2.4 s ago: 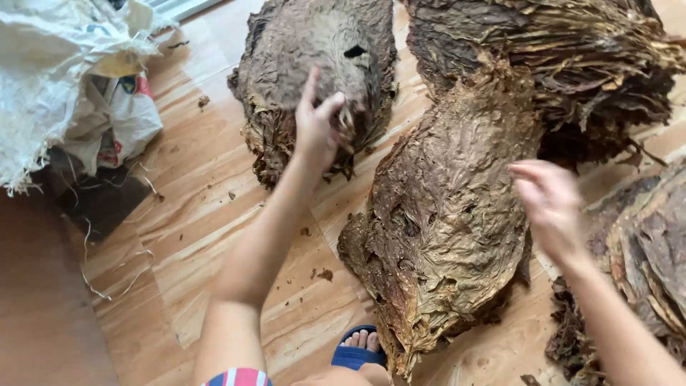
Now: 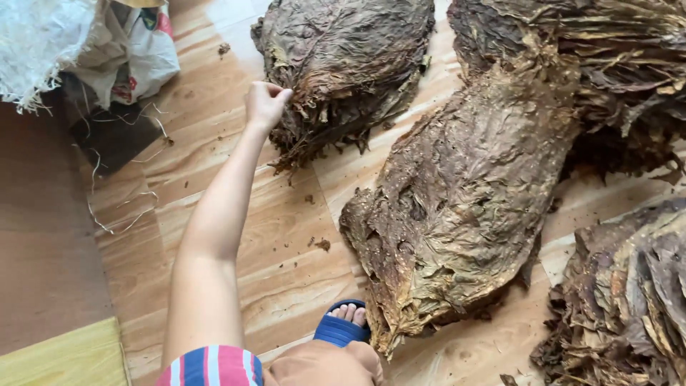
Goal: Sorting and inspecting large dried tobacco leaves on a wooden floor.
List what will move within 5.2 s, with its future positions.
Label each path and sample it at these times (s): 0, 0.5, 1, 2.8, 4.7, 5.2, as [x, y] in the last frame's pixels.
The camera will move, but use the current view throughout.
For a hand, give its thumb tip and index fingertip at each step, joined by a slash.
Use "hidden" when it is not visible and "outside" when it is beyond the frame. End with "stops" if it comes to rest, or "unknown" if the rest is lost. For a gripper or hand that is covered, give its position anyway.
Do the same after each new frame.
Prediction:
reddish-brown dried tobacco leaf: [348, 43] [360, 27] [363, 19] outside hidden [669, 247]
purplish-brown dried tobacco leaf: hidden hidden hidden hidden [338, 15] [357, 19]
left hand: [294, 94]/[290, 94] [301, 24]/[309, 20] [347, 61]/[337, 27] outside [296, 48]/[292, 48] [345, 73]/[338, 66]

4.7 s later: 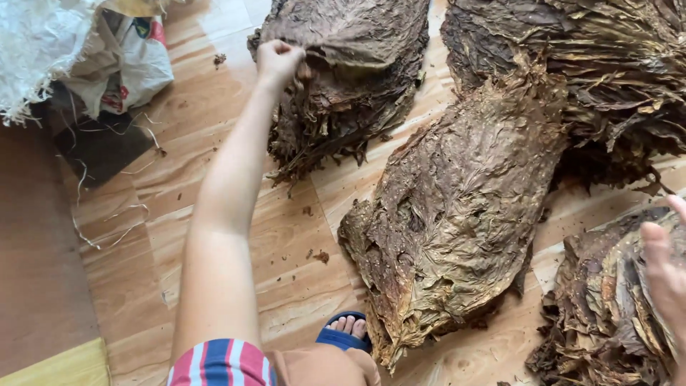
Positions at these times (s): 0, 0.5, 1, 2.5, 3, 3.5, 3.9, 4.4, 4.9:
purplish-brown dried tobacco leaf: [348, 27] [378, 34] [516, 204] [675, 262] [675, 262] [675, 262] [675, 262] [675, 262] hidden
grey-green dried tobacco leaf with two holes: hidden hidden [471, 70] [471, 70] [367, 60] [381, 47] [480, 110] outside outside
left hand: [304, 57]/[299, 57] [363, 87]/[354, 80] [526, 337]/[540, 282] [448, 176]/[457, 175] [317, 106]/[309, 98] [338, 56]/[343, 61] [448, 198]/[427, 163] [610, 346]/[615, 359] outside
right hand: [635, 220]/[652, 191] [475, 181]/[455, 174] [561, 167]/[537, 150] unknown

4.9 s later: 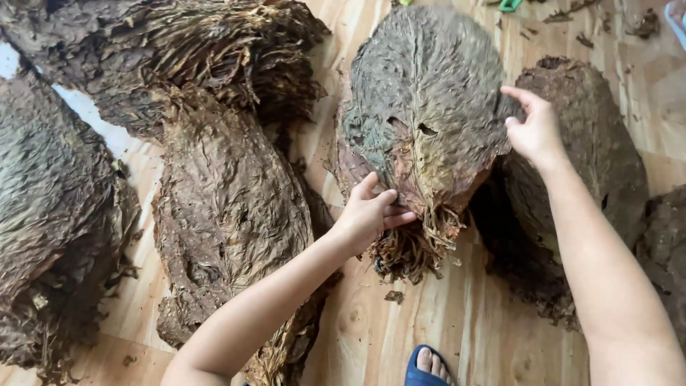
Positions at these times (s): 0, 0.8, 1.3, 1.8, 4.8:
grey-green dried tobacco leaf with two holes: [427, 107] hidden hidden [327, 165] hidden
pale grey dried tobacco leaf: [43, 182] [69, 243] [38, 227] [38, 198] hidden
left hand: [394, 193]/[395, 179] [51, 324]/[40, 319] outside [3, 285]/outside [20, 321]/[13, 318]

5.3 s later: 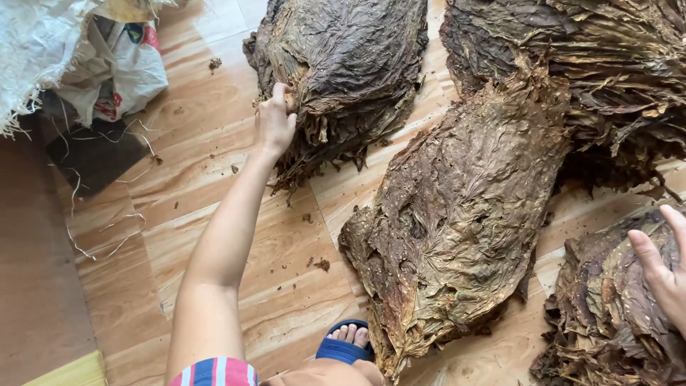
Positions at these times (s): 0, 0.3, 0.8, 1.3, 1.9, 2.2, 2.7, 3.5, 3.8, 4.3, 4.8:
dark purple-brown dried tobacco leaf: [343, 54] [351, 49] [357, 29] [405, 105] outside outside outside outside stops
yellow-green dried tobacco leaf: hidden hidden hidden [389, 41] [389, 41] [389, 41] [389, 41] [371, 59] [364, 63] [374, 55] [473, 237]
left hand: [282, 115]/[287, 91] [292, 104]/[293, 93] [312, 31]/[319, 32] [415, 193]/[391, 151] outside/[655, 346] outside outside [329, 140]/[319, 138] [334, 122]/[330, 120] [361, 129]/[341, 101] outside/[557, 373]
right hand: [636, 232]/[665, 203] [622, 233]/[656, 204] [581, 228]/[602, 203] [458, 162]/[420, 173] outside outside outside unknown

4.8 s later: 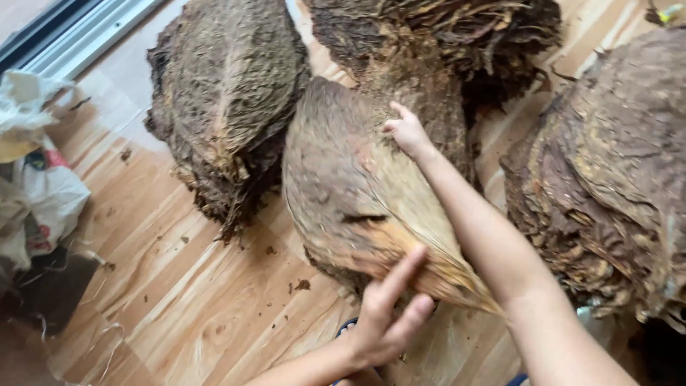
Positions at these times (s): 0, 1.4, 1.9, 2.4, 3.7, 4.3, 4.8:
yellow-green dried tobacco leaf: [364, 182] hidden hidden [557, 146] hidden hidden hidden
olive-tan dried tobacco leaf with a hole: [236, 75] [236, 75] [228, 100] [218, 80] outside outside hidden
grey-tan dried tobacco leaf: hidden hidden hidden hidden [335, 95] [335, 95] [203, 114]
left hand: [425, 299]/[418, 246] [396, 184]/[404, 174] [240, 178]/[232, 176] [207, 132]/[213, 136] [622, 224]/[625, 209] [479, 189]/[480, 179] [238, 174]/[228, 180]

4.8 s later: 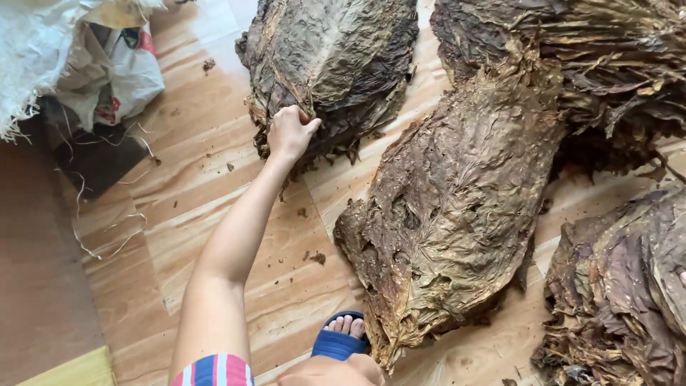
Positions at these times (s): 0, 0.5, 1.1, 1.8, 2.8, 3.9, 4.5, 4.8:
grey-tan dried tobacco leaf: [332, 48] [325, 21] [423, 164] outside hidden outside stops
dark wrinkled dried tobacco leaf: hidden hidden [358, 44] [358, 44] [358, 44] [365, 28] [387, 149] [494, 219]
left hand: [320, 122]/[307, 123] [309, 91]/[300, 66] [431, 268]/[409, 216] outside [403, 185]/[417, 170] [335, 67]/[336, 35] [418, 244]/[387, 194] [488, 367]/[507, 335]

